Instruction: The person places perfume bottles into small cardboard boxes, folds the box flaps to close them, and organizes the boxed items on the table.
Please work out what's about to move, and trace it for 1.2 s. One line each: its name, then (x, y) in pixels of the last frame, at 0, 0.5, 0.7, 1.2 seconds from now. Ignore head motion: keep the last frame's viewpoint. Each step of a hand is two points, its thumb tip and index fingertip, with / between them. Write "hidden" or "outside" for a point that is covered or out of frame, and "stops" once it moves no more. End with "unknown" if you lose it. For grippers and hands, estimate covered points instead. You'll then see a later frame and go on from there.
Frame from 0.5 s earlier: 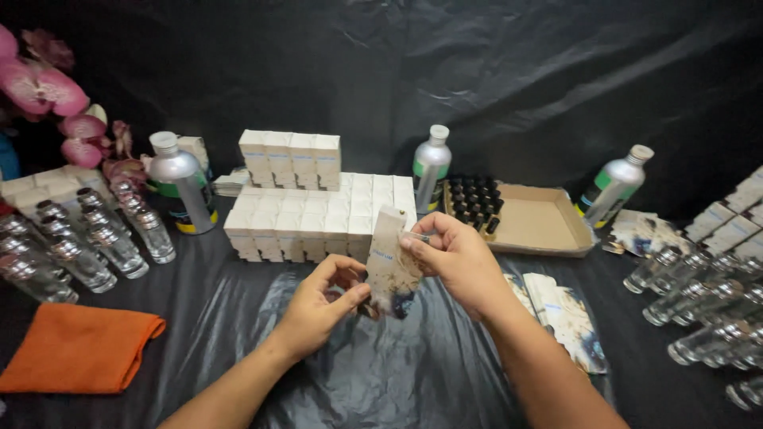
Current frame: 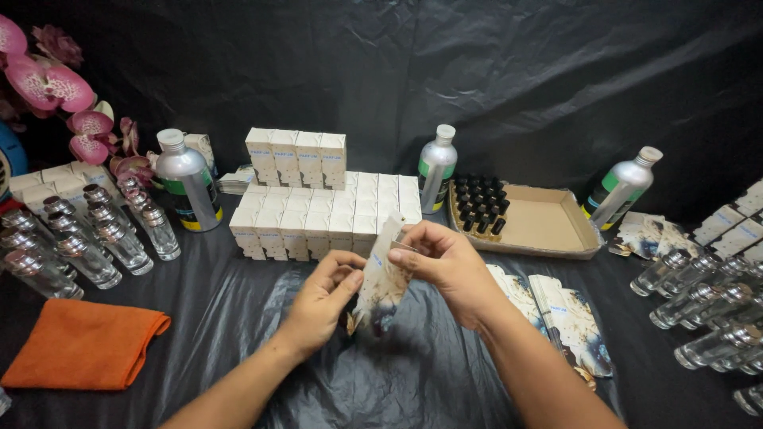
small printed cardboard perfume box: (381, 278) (399, 286) (391, 273) (378, 255)
left hand: (360, 275)/(366, 269) (397, 326)/(399, 313) (386, 308)/(392, 296) (371, 292)/(375, 280)
right hand: (391, 255)/(404, 255) (388, 248)/(405, 247) (388, 250)/(431, 209) (375, 269)/(370, 256)

